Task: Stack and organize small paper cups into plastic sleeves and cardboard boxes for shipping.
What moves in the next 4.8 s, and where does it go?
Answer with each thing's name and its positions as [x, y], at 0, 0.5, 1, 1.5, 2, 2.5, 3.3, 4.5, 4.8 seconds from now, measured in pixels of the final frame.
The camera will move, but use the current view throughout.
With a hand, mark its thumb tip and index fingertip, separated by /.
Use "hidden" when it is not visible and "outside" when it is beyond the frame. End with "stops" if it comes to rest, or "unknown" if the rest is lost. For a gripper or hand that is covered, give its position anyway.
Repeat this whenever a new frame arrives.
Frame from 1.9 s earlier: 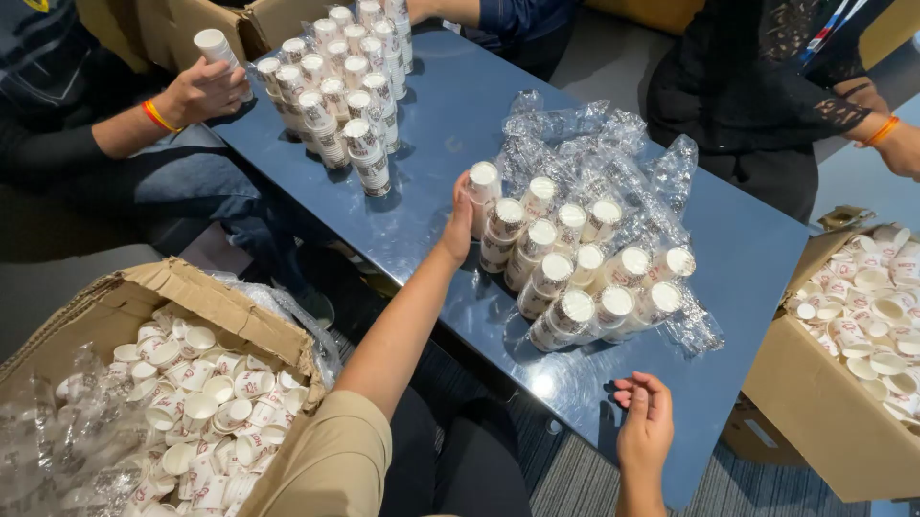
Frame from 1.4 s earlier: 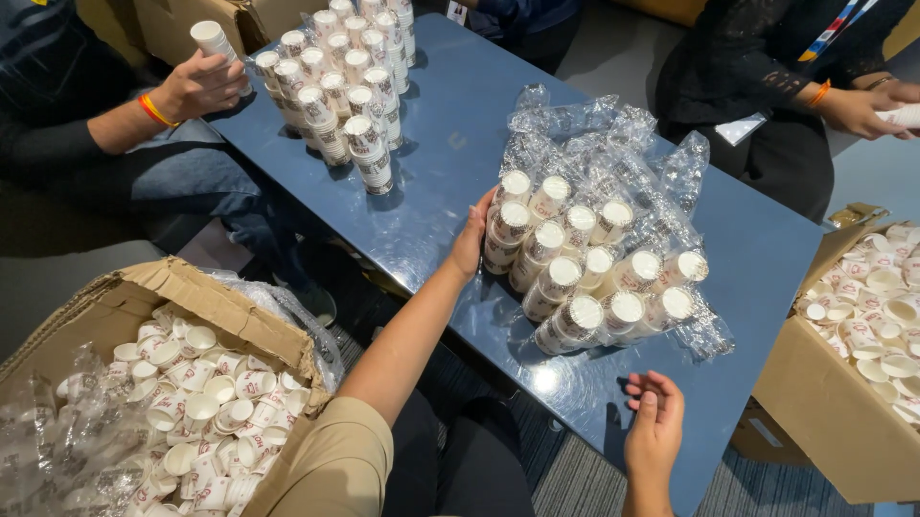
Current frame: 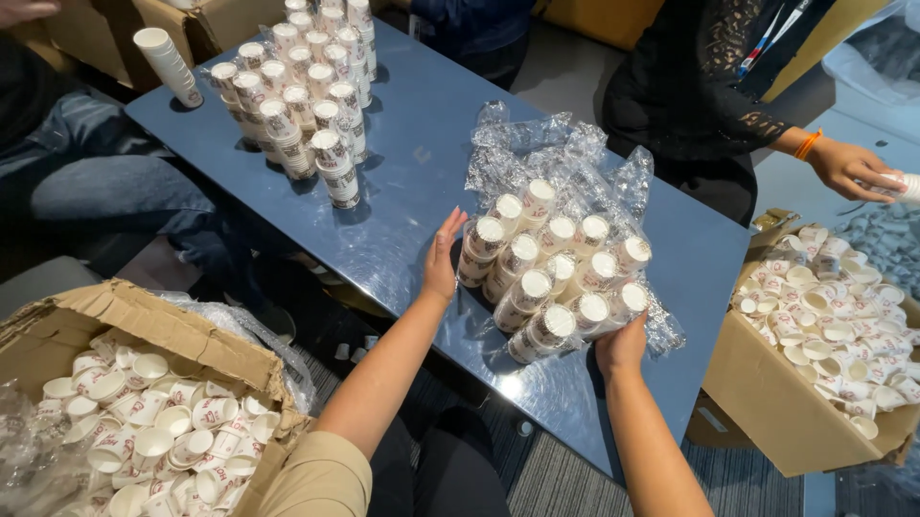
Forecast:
tall stack of paper cups: hidden hidden hidden [261, 419] [265, 433] [280, 413] [261, 442] [254, 454] [249, 458]
left hand: [439, 232]/[458, 208] [420, 267]/[437, 246] [257, 432]/[255, 426] [248, 442]/[242, 428] [264, 466]/[240, 415] [228, 468]/[232, 454] [248, 461]/[249, 460] [231, 445]/[222, 434] [285, 475]/[279, 463]
right hand: [644, 300]/[628, 282] [678, 303]/[651, 283] unknown

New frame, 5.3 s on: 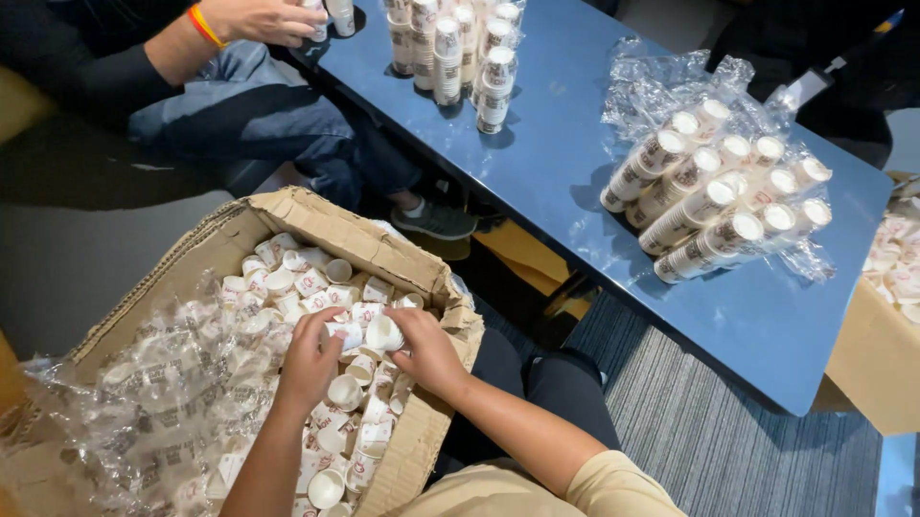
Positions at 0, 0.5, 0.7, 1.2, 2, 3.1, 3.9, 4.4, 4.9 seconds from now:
tall stack of paper cups: [384, 335] [381, 352] [382, 343] [385, 343] [367, 366] [376, 348] [371, 348] [375, 350] [384, 345]
short stack of paper cups: hidden hidden hidden hidden hidden [347, 324] [303, 335] [355, 341] hidden
left hand: [346, 337]/[345, 313] [369, 332]/[363, 301] [372, 357]/[371, 334] [366, 403]/[388, 391] [342, 358]/[340, 361] [322, 321]/[323, 318] [283, 332]/[277, 327] [353, 336]/[350, 335] [355, 324]/[364, 320]
right hand: [392, 354]/[385, 312] [391, 376]/[372, 329] [388, 365]/[383, 325] [393, 368]/[383, 324] [385, 385]/[365, 341] [388, 377]/[377, 318] [391, 377]/[378, 328] [394, 378]/[378, 332] [391, 382]/[391, 315]

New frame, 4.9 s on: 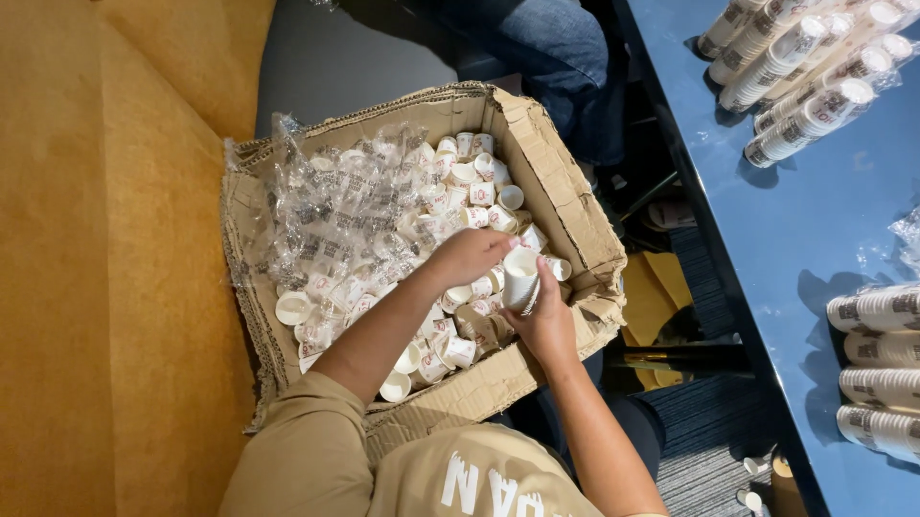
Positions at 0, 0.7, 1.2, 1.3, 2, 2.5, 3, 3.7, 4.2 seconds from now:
tall stack of paper cups: [520, 280] [514, 277] [549, 264] [559, 265] [566, 269] [567, 272] [552, 274] [557, 275] [562, 275]
clear plastic sleeve: hidden hidden hidden hidden hidden hidden hidden [461, 244] [491, 262]
left hand: [511, 247]/[516, 248] [499, 232]/[494, 225] [498, 235]/[499, 231] [480, 271]/[478, 259] [496, 282]/[478, 268] [530, 330]/[540, 254] [528, 322]/[543, 238] [456, 223]/[459, 206] [488, 234]/[486, 228]
right hand: [503, 314]/[547, 259] [501, 314]/[535, 253] [519, 295]/[586, 243] [532, 291]/[600, 246] [537, 293]/[614, 255] [548, 287]/[624, 258] [520, 300]/[602, 255] [524, 299]/[604, 254] [528, 298]/[612, 259]

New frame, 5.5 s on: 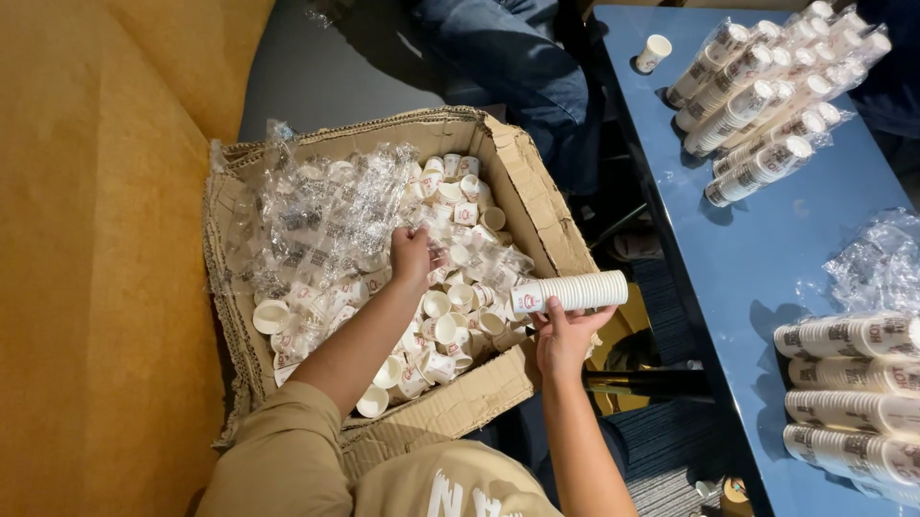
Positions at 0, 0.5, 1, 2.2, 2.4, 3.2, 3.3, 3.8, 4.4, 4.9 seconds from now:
tall stack of paper cups: [569, 293] [572, 295] [574, 297] [567, 305] [562, 304] [570, 304] [571, 306] [567, 301] [549, 298] [537, 296]
clear plastic sleeve: [482, 263] [478, 280] [486, 291] [500, 297] [507, 304] [516, 301] [516, 301] [515, 304] stops
left hand: [425, 225]/[420, 232] [441, 243]/[429, 241] [454, 257]/[445, 260] [502, 311]/[511, 284] [505, 322]/[516, 290] [503, 318]/[521, 268] [506, 317]/[520, 271] [523, 327]/[528, 284] stops
right hand: [553, 301]/[613, 294] [554, 304]/[603, 287] [557, 303]/[609, 293] [541, 316]/[610, 305] [535, 315]/[601, 298] [548, 313]/[595, 300] [550, 312]/[597, 300] [545, 310]/[595, 293] [532, 309]/[562, 282] [551, 317]/[581, 281]

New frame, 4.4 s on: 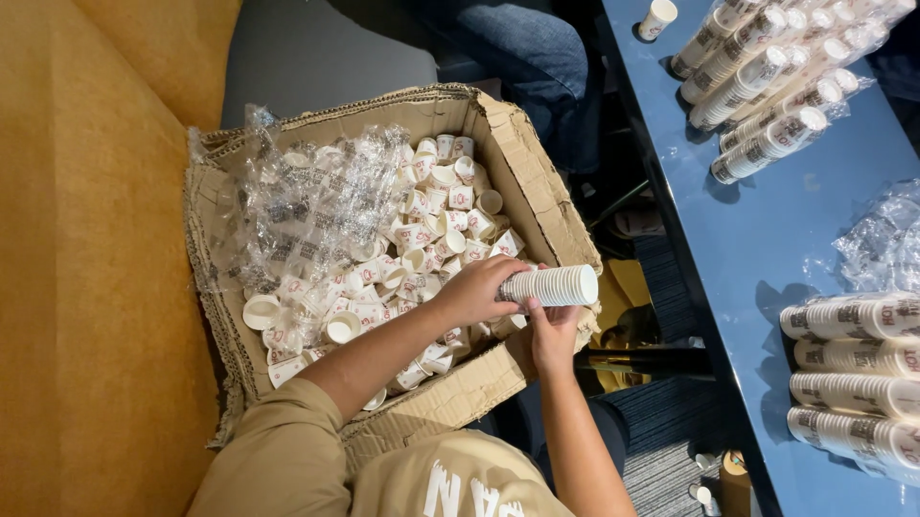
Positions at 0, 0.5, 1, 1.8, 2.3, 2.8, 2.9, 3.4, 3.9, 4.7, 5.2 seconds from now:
tall stack of paper cups: [549, 286] [537, 284] [514, 286] [520, 303] [549, 353] [658, 417] [669, 425] outside outside outside outside
clear plastic sleeve: [512, 290] [509, 293] [514, 286] [526, 297] [549, 353] [656, 419] [666, 431] outside outside outside outside
left hand: [520, 310]/[526, 268] [521, 310]/[524, 266] [521, 295]/[523, 268] [529, 301]/[521, 281] [584, 270]/[583, 264] [723, 345]/[717, 334] [723, 329]/[719, 332] [756, 407]/[760, 418] [771, 275]/[771, 254] [796, 311]/[799, 275] [685, 285]/[703, 244]
right hand: [532, 297]/[563, 270] [552, 306]/[583, 269] [497, 314]/[505, 285] [580, 293]/[583, 275] [589, 306]/[618, 276] [752, 364]/[760, 348] [767, 389]/[780, 373] [790, 509]/outside [906, 471]/outside [885, 470]/outside outside

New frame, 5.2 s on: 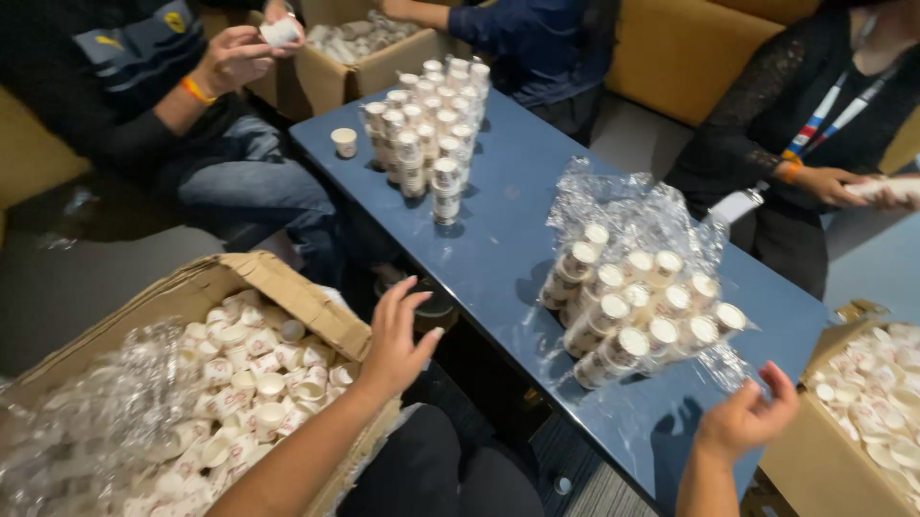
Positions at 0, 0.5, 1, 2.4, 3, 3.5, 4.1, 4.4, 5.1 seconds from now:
small stack of paper cups: hidden hidden hidden [316, 407] [317, 412] [313, 412] [300, 417] [305, 413] [312, 417]
left hand: [433, 330]/[419, 294] [328, 478]/[318, 447] [296, 455]/[293, 434] [293, 395]/[290, 385] [266, 332]/[263, 316] [283, 336]/[285, 329] [303, 429]/[292, 429] [274, 401]/[268, 391] [275, 398]/[277, 397]
right hand: [741, 381]/[761, 369] [367, 419]/[355, 398] [313, 440]/[310, 412] [319, 428]/[319, 391] [308, 426]/[312, 390] [303, 429]/[310, 393] [301, 445]/[295, 387] [300, 443]/[299, 394] [308, 441]/[311, 391]

